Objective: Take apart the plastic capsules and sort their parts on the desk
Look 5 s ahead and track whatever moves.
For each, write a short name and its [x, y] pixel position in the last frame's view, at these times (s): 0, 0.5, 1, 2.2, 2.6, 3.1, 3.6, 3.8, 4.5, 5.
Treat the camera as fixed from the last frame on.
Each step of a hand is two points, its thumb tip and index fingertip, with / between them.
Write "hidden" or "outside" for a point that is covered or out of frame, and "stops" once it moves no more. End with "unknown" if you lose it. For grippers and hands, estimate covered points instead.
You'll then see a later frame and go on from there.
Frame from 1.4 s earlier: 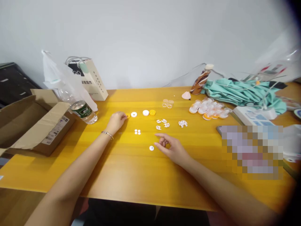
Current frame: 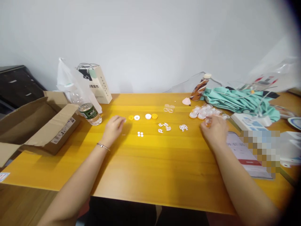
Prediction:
orange capsule disc: [207, 124] [178, 143] [164, 148] [156, 147] [154, 146] stops
clear capsule lid: [208, 121] [182, 140] [168, 147] [155, 144] [154, 145] [155, 145] stops
left hand: [124, 121]/[126, 120] [115, 119]/[116, 116] [116, 118]/[118, 114] [155, 148]/[159, 141] [158, 150]/[152, 145] [154, 151]/[162, 139] [155, 151]/[159, 136] [155, 152]/[159, 135] [157, 152]/[160, 145] [157, 159]/[157, 138]
right hand: [205, 122]/[206, 117] [176, 139]/[180, 139] [164, 151]/[164, 145] [156, 152]/[155, 149] [155, 152]/[153, 149] [154, 152]/[154, 147] [155, 153]/[154, 147] [155, 152]/[155, 147] [154, 153]/[156, 149] [156, 157]/[154, 145]

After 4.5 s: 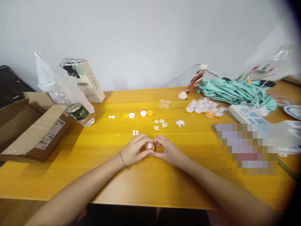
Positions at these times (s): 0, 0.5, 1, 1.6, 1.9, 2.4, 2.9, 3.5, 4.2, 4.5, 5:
clear capsule lid: [150, 146] [150, 147] [152, 145] [149, 144] [154, 140] hidden hidden hidden [170, 106] [167, 106] [172, 106]
left hand: [153, 151]/[156, 143] [153, 159]/[153, 137] [150, 154]/[153, 137] [150, 154]/[151, 133] [150, 153]/[151, 134] [152, 153]/[155, 145] stops
right hand: [151, 152]/[152, 147] [152, 156]/[150, 143] [148, 149]/[150, 141] [147, 149]/[149, 142] [153, 141]/[151, 137] unknown

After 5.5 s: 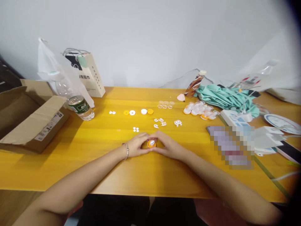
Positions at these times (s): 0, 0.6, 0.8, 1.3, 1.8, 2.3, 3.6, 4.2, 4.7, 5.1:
white plastic core piece: [152, 143] [155, 145] [159, 135] [153, 142] [152, 142] [154, 141] [151, 140] [150, 138] [150, 138] [149, 135]
flat white plastic plate: hidden hidden hidden hidden hidden hidden [155, 137] [163, 122] [163, 121] [160, 124]
left hand: [152, 149]/[154, 142] [152, 151]/[153, 144] [152, 156]/[154, 141] [155, 147]/[155, 140] [150, 144]/[155, 136] [149, 145]/[156, 139] [150, 143]/[154, 136] [149, 143]/[152, 135] [150, 143]/[153, 136] [149, 138]/[152, 133]
right hand: [153, 147]/[150, 140] [155, 146]/[152, 144] [158, 138]/[156, 132] [155, 147]/[157, 147] [155, 143]/[153, 139] [155, 142]/[151, 140] [154, 137]/[158, 138] [162, 123]/[164, 124] [162, 122]/[162, 122] [153, 139]/[150, 136]

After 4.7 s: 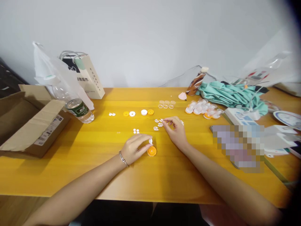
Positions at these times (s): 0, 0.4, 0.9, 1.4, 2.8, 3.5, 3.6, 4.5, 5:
white plastic core piece: [150, 141] [149, 138] [150, 141] [149, 140] [152, 143] [142, 132] [145, 134] [149, 140] [187, 122]
flat white plastic plate: hidden hidden hidden hidden [154, 141] [162, 128] [164, 125] stops
left hand: [150, 146]/[153, 138] [149, 141]/[152, 135] [149, 140]/[154, 139] [151, 145]/[152, 138] [150, 146]/[153, 139] [144, 138]/[144, 132] [145, 139]/[146, 133] [150, 145]/[152, 136] [150, 145]/[152, 136]
right hand: [163, 124]/[163, 123] [153, 142]/[150, 139] [152, 145]/[153, 143] [153, 143]/[152, 141] [154, 142]/[156, 143] [163, 129]/[164, 127] [165, 124]/[165, 124] [152, 141]/[150, 139] [187, 121]/[187, 120]

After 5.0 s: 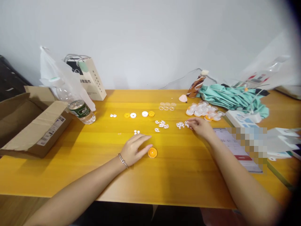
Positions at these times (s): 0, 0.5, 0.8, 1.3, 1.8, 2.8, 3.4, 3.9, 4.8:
orange capsule disc: [152, 153] [152, 152] [152, 152] [153, 152] [153, 151] [151, 112] [145, 112] stops
left hand: [150, 147]/[152, 138] [155, 157]/[155, 145] [154, 159]/[153, 150] [155, 161]/[153, 149] [154, 156]/[152, 149] [153, 157]/[152, 149] [153, 157]/[153, 149] [152, 156]/[153, 149] [154, 153]/[153, 152]
right hand: [187, 123]/[187, 122] [179, 124]/[180, 127] [155, 164]/[155, 150] [153, 158]/[155, 152] [152, 157]/[154, 150] [151, 114]/[152, 107] [145, 114]/[146, 107] [155, 140]/[154, 133] [151, 157]/[156, 152]

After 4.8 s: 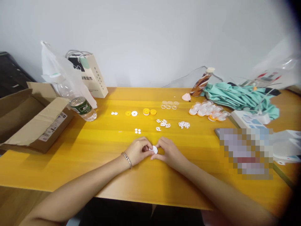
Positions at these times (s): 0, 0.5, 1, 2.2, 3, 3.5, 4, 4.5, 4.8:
tiny white gear: hidden [152, 151] [140, 131] stops
tiny white gear: hidden hidden hidden hidden hidden [150, 145] [136, 129] stops
left hand: [155, 152]/[153, 151] [151, 151]/[152, 151] [139, 133]/[141, 133] [153, 147]/[156, 147] [153, 147]/[154, 150] [150, 143]/[149, 145] [136, 130]/[136, 131] [139, 131]/[140, 130] [153, 149]/[154, 148]
right hand: [151, 156]/[157, 151] [152, 155]/[152, 149] [152, 155]/[153, 149] [154, 152]/[153, 144] [153, 155]/[152, 145] [154, 155]/[153, 145] [155, 153]/[153, 150] stops

